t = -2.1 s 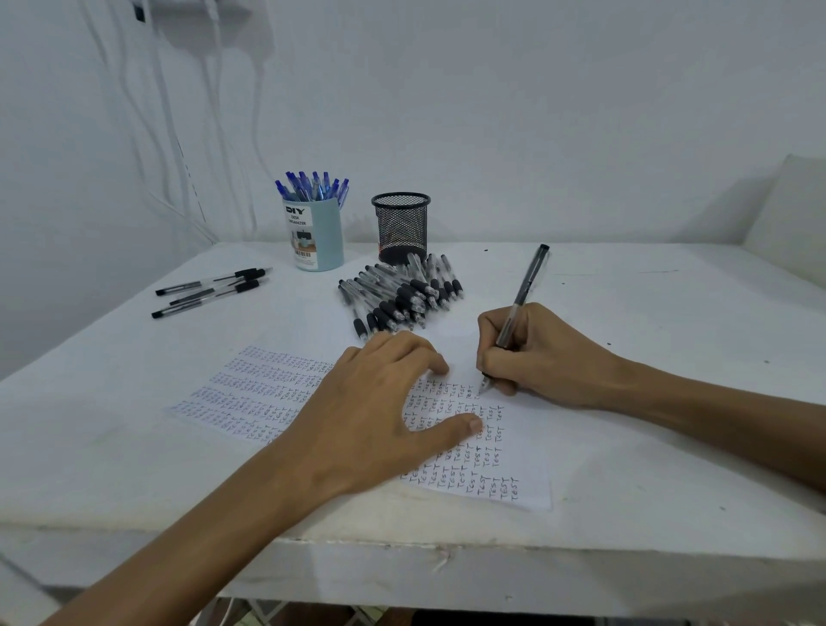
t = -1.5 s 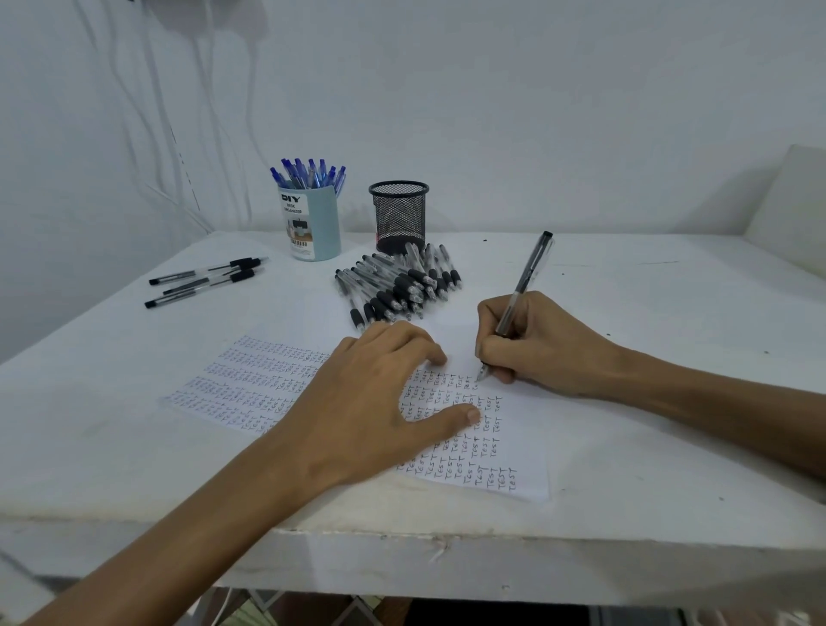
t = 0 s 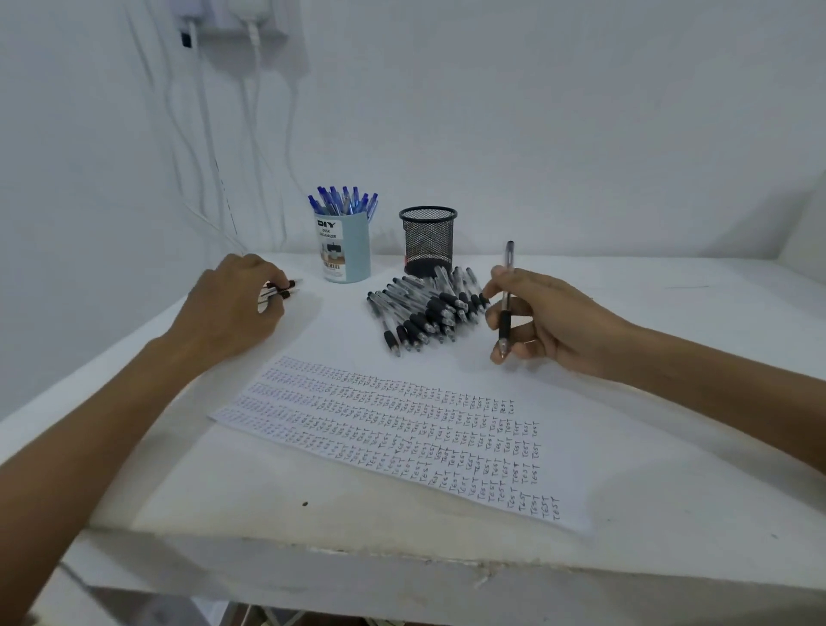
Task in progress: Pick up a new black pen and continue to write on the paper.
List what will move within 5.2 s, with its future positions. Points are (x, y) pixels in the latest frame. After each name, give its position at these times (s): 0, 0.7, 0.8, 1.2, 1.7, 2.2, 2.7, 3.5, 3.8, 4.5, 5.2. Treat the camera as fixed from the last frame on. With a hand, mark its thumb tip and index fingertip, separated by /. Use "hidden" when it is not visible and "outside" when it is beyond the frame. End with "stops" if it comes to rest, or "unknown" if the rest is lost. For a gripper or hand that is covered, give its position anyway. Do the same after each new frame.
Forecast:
black gel pen: (268, 298) (246, 301) (249, 303) (314, 278) (403, 302) (548, 277) (585, 321) (565, 336) stops
left hand: (268, 301)/(278, 289) (249, 309)/(253, 294) (249, 307)/(256, 292) (338, 283)/(322, 259) (344, 242)/(371, 281) (455, 338)/(455, 363) (524, 440)/(495, 398) (524, 442)/(511, 404) stops
right hand: (493, 271)/(489, 299) (415, 272)/(447, 277) (420, 261)/(449, 268) (369, 296)/(355, 261) (375, 333)/(431, 310) (493, 268)/(485, 301) (520, 351)/(526, 364) (518, 384)/(528, 397) (519, 384)/(524, 396) (519, 381)/(531, 392) (521, 376)/(533, 387)

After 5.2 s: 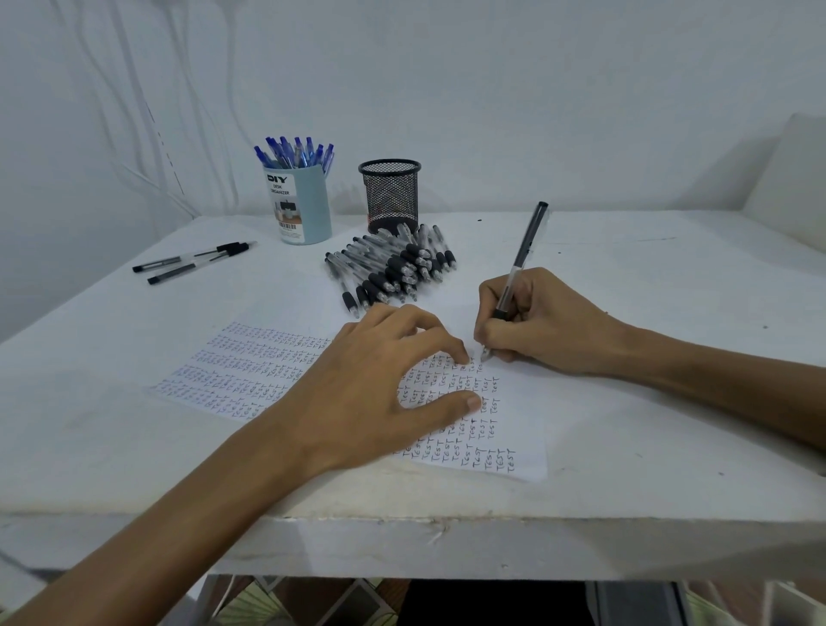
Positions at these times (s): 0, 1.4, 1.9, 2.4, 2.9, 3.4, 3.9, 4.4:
black gel pen: (514, 279) (492, 262) (388, 214) hidden hidden hidden hidden hidden
black gel pen: (199, 265) (199, 265) (199, 265) (196, 268) (194, 270) (271, 226) (406, 212) (531, 210)
left hand: (481, 396)/(471, 360) (310, 313)/(317, 321) (266, 289)/(272, 295) (222, 265)/(229, 260) (197, 273)/(198, 266) (291, 215)/(278, 188) (334, 233)/(351, 262) (479, 367)/(457, 346)
right hand: (482, 332)/(494, 342) (480, 233)/(467, 272) (355, 215)/(369, 197) (348, 224)/(372, 224) (339, 224)/(352, 226) (296, 236)/(290, 218) (367, 207)/(427, 235) (513, 181)/(481, 229)

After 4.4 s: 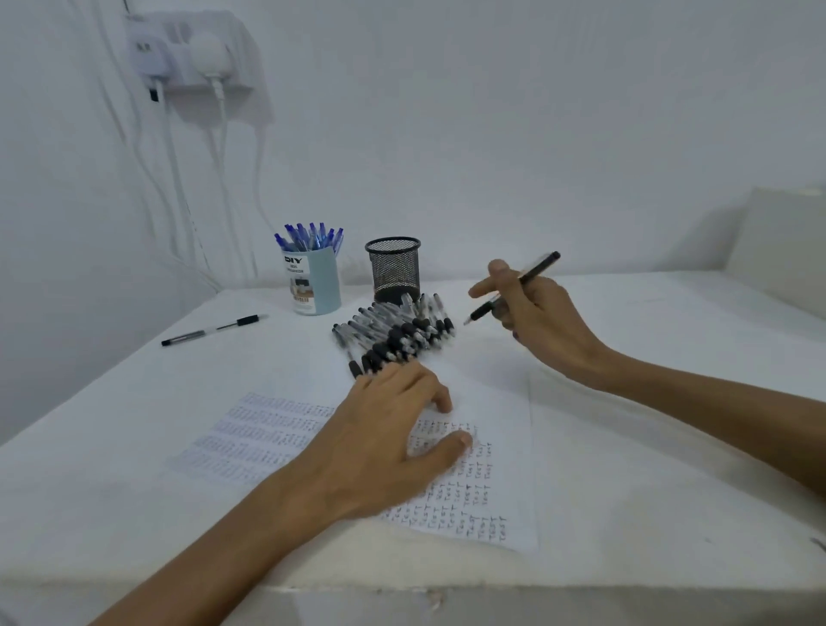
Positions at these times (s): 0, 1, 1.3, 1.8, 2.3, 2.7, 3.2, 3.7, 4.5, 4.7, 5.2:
black gel pen: (512, 288) (502, 356) (501, 357) (500, 354) (499, 354) (500, 352) (503, 346) (501, 352) (410, 290) hidden hidden
left hand: (471, 433)/(453, 412) (487, 466)/(453, 415) (485, 467)/(454, 415) (486, 466)/(453, 416) (484, 467)/(453, 416) (484, 467)/(453, 415) (482, 467)/(452, 415) (378, 402)/(383, 400) (276, 336)/(287, 331) (255, 338)/(263, 323) (217, 339)/(218, 326)
right hand: (496, 263)/(472, 303) (480, 399)/(490, 408) (483, 401)/(490, 409) (484, 396)/(492, 404) (481, 394)/(491, 402) (479, 395)/(492, 402) (480, 376)/(499, 388) (477, 332)/(473, 353) (397, 289)/(414, 289) (383, 297)/(408, 297) (377, 291)/(389, 293)

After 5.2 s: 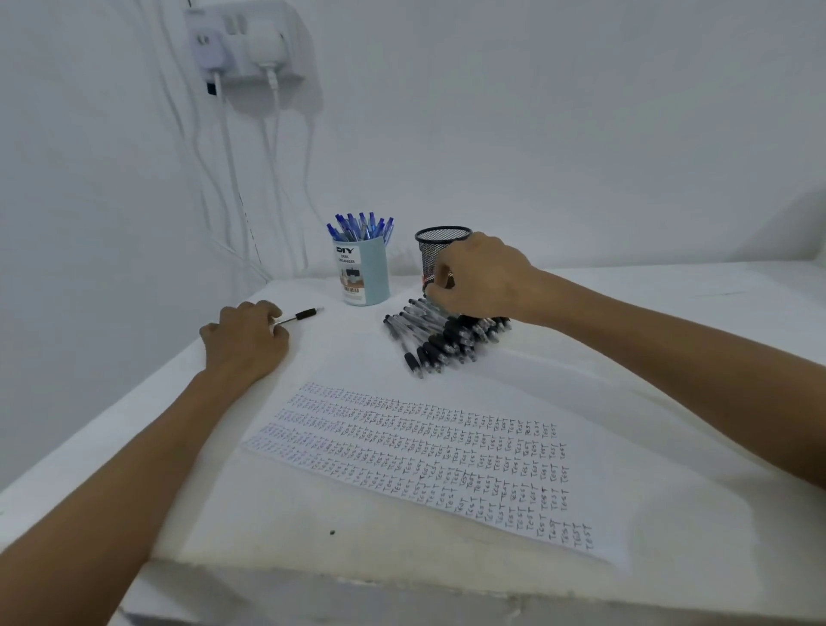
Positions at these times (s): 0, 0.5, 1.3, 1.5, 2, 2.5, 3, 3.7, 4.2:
black gel pen: (272, 324) (318, 310) (562, 302) (604, 295) (613, 331) (604, 354) (598, 354) stops
left hand: (274, 327)/(274, 314) (312, 307)/(316, 296) (490, 353)/(488, 359) (548, 425)/(525, 402) (577, 472)/(532, 416) stops
right hand: (434, 281)/(445, 282) (411, 301)/(402, 278) (491, 290)/(517, 317) (550, 260)/(531, 315) (548, 350)/(557, 372) (558, 398)/(572, 407) (557, 398)/(572, 406) (554, 398)/(571, 404) (558, 396)/(572, 399)

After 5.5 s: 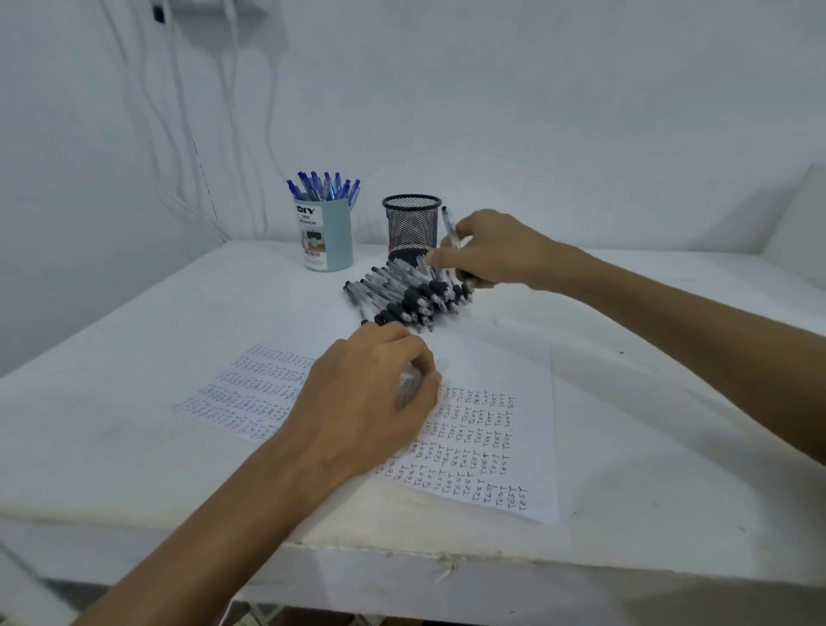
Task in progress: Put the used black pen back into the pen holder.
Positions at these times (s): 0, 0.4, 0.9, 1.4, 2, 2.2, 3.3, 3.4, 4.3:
bunch of black pens: (408, 293) (408, 293) (408, 293) (413, 298) (415, 298) (416, 297) (411, 289) (414, 289) (424, 204)
left hand: (439, 370)/(431, 376) (408, 354)/(404, 364) (374, 249)/(341, 287) (411, 271)/(369, 278) (410, 274)/(377, 276) (416, 281)/(385, 282) (395, 292)/(381, 280) (404, 291)/(385, 278) (417, 196)/(398, 194)
right hand: (426, 254)/(451, 262) (404, 245)/(446, 271) (403, 256)/(449, 269) (411, 270)/(447, 275) (406, 263)/(442, 278) (419, 256)/(452, 277) (418, 288)/(441, 276) (422, 287)/(438, 271) (431, 226)/(455, 220)

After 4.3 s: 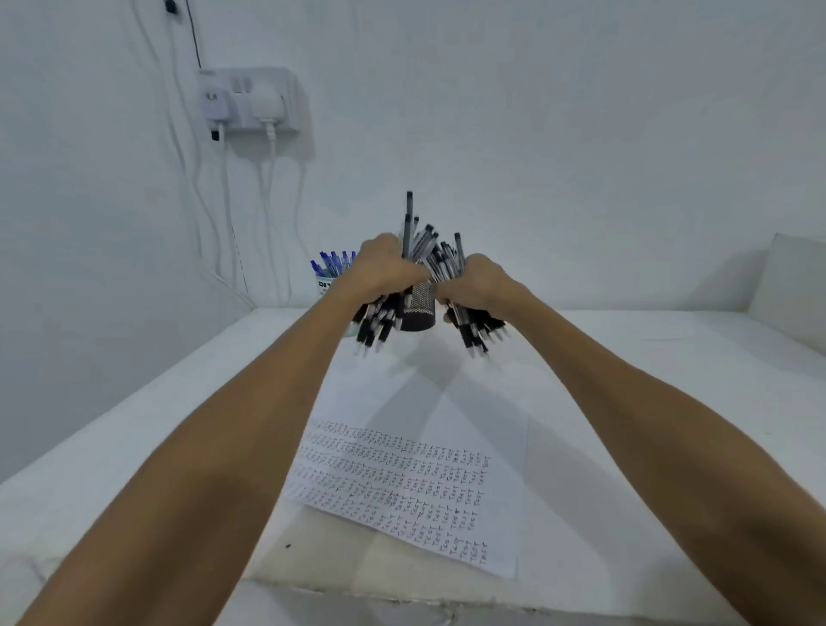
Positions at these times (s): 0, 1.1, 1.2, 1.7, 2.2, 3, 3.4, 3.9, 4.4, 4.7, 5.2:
bunch of black pens: (426, 284) (430, 290) (430, 259) (429, 228) (422, 235) (414, 262) (414, 271) (415, 273) (415, 272) (414, 273) (410, 285)
left hand: (421, 274)/(405, 273) (435, 302)/(422, 297) (426, 262)/(411, 263) (408, 218)/(397, 216) (406, 228)/(395, 226) (416, 207)/(409, 227) (426, 226)/(392, 212) (396, 220)/(412, 221) (394, 230)/(408, 241) (389, 227)/(394, 241) (369, 373)/(378, 363)
right hand: (434, 298)/(454, 293) (430, 284)/(442, 281) (441, 246)/(450, 250) (444, 227)/(455, 231) (432, 229)/(445, 229) (425, 207)/(416, 230) (439, 222)/(426, 231) (437, 228)/(421, 226) (433, 231)/(439, 225) (435, 238)/(447, 237) (424, 358)/(444, 356)

